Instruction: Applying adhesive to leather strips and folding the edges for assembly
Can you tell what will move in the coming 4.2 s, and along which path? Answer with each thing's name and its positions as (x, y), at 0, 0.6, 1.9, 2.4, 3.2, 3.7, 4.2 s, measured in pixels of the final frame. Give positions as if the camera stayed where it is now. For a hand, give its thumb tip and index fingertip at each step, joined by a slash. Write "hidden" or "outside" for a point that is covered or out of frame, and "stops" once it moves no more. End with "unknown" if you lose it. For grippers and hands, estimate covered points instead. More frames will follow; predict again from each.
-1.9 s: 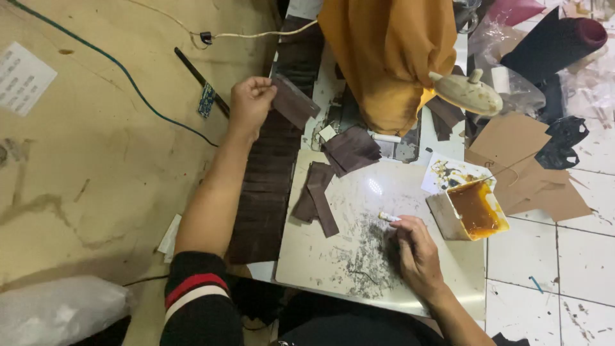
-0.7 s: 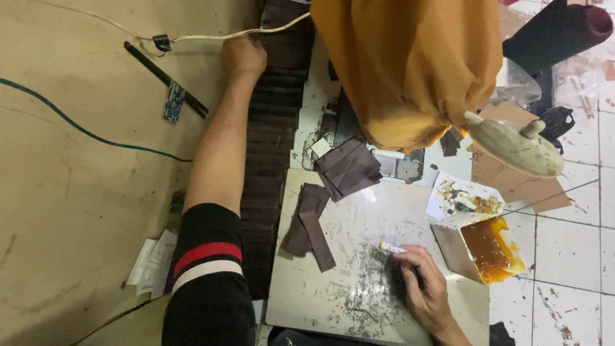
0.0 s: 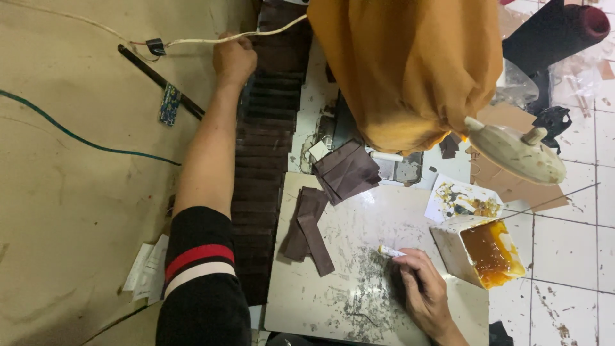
white glue applicator stick: (391, 252) (392, 250) (399, 294) (404, 300) (520, 280) (495, 261) (502, 317)
narrow brown leather strip: (315, 246) (315, 246) (315, 246) (359, 286) (372, 285) stops
left hand: (244, 51)/(247, 49) (253, 17)/(257, 20) (312, 234)/(302, 217) (357, 286)/(354, 276) (375, 259)/(376, 256) (375, 253)/(376, 249) (369, 258)/(368, 249)
right hand: (405, 268)/(396, 261) (406, 267)/(396, 260) (399, 298)/(400, 294) (401, 302)/(405, 295) (520, 276)/(525, 261) (495, 259)/(494, 242) (506, 319)/(491, 289)

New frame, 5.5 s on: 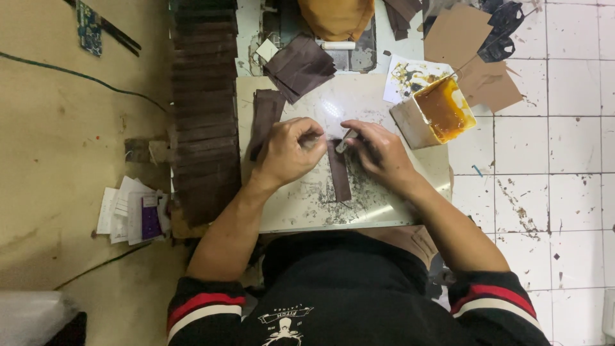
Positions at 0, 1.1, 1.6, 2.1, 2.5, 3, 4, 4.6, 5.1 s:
white glue applicator stick: (346, 140) (355, 188) (351, 149) (341, 146) (339, 147) (340, 154) (341, 162) stops
left hand: (324, 142)/(322, 141) (325, 155)/(316, 144) stops
right hand: (348, 141)/(343, 125) (352, 191)/(349, 176) (351, 151)/(348, 137) (340, 146)/(337, 132) (338, 147)/(336, 132) (339, 154)/(336, 140) (340, 161)/(337, 148) (340, 163)/(337, 149) (341, 168)/(338, 154)

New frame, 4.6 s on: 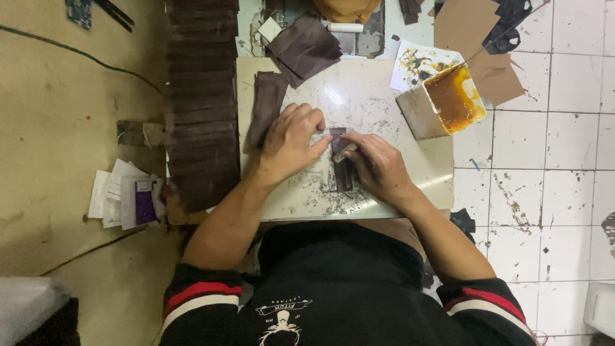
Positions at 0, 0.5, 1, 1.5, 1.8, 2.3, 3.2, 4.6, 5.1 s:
white glue applicator stick: (345, 152) (345, 155) (347, 157) (346, 158) (347, 159) (348, 160) (354, 162) (463, 94) (438, 165)
right hand: (344, 152)/(342, 137) (345, 156)/(342, 141) (346, 157)/(343, 144) (346, 158)/(343, 144) (347, 158)/(344, 145) (349, 159)/(345, 149) (354, 163)/(350, 152) (465, 92)/(462, 76) (442, 171)/(430, 148)

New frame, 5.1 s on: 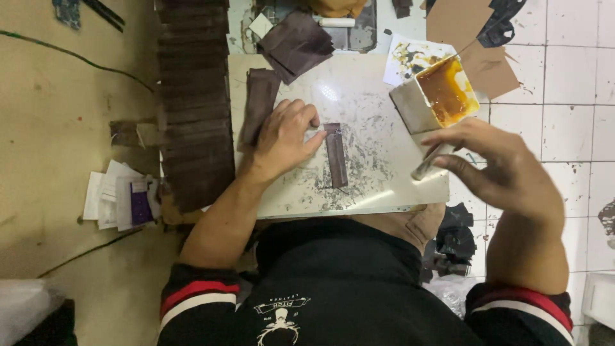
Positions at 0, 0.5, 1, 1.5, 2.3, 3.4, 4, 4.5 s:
white glue applicator stick: (431, 161) (343, 142) (352, 169) (341, 177) (367, 172) (385, 128) stops
narrow brown leather strip: (335, 155) (335, 155) (335, 155) (335, 155) (335, 155) (336, 173) (333, 167) (333, 167)
left hand: (324, 133)/(312, 128) (321, 140)/(312, 129) (321, 138)/(312, 129) (320, 138)/(311, 129) (321, 137)/(318, 128) (334, 172)/(342, 170) (343, 135)/(353, 135) (285, 57)/(283, 54)
right hand: (435, 168)/(423, 145) (343, 141)/(339, 125) (351, 170)/(346, 155) (343, 177)/(337, 164) (369, 174)/(367, 163) (387, 150)/(385, 134) (385, 149)/(386, 134) (388, 151)/(390, 138)

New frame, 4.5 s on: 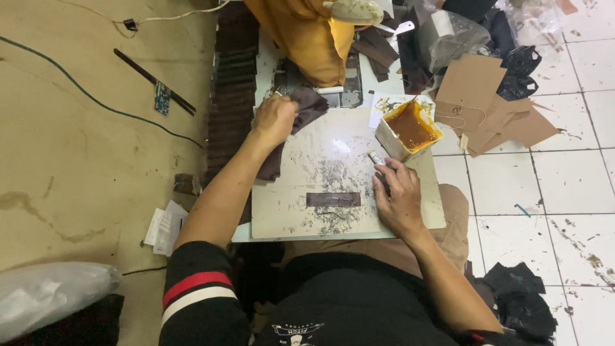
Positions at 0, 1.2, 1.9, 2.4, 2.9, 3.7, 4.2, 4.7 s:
brown rectangular lining piece: hidden (340, 220) (336, 210) (336, 213) (331, 205) stops
left hand: (295, 116)/(294, 114) (318, 204)/(325, 204) (313, 201)/(305, 209) (312, 201)/(305, 209) (309, 195)/(303, 206) (310, 197)/(303, 207) stops
right hand: (374, 178)/(375, 166) (351, 213)/(371, 164) (356, 200)/(368, 171) (357, 203)/(367, 175) (350, 192)/(360, 166) (351, 193)/(361, 165) (375, 187)/(393, 161) (362, 189)/(378, 161)

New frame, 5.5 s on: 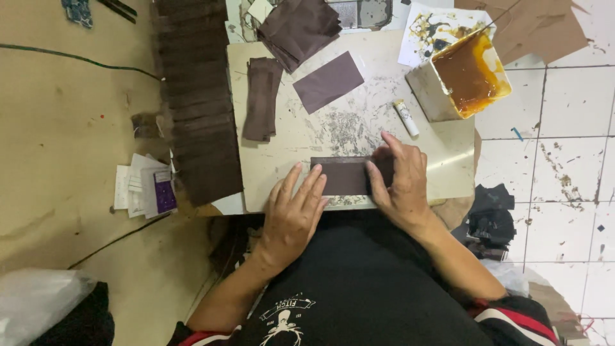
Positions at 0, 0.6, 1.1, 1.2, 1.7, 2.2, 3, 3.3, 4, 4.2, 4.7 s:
white glue applicator stick: (406, 118) (406, 118) (406, 118) (406, 118) (406, 118) (408, 120) (515, 84) (483, 63) (499, 79) (478, 123) (360, 114)
brown rectangular lining piece: (339, 179) (339, 179) (339, 179) (339, 179) (339, 179) (345, 182) (334, 161) (334, 153) stops
left hand: (325, 197)/(326, 176) (354, 205)/(351, 179) (310, 208)/(298, 188) (316, 204)/(305, 185) (330, 184)/(327, 164) (331, 189)/(329, 167) (339, 138)/(345, 130) (338, 133)/(346, 114) (332, 135)/(347, 123) (335, 135)/(346, 118) (330, 142)/(333, 118)
right hand: (368, 163)/(383, 132) (364, 165)/(384, 131) (377, 171)/(388, 144) (381, 172)/(391, 146) (384, 174)/(394, 150) (411, 142)/(424, 134) (514, 96)/(522, 77) (483, 67)/(484, 55) (509, 75)/(503, 63) (481, 128)/(466, 111) (356, 120)/(350, 108)

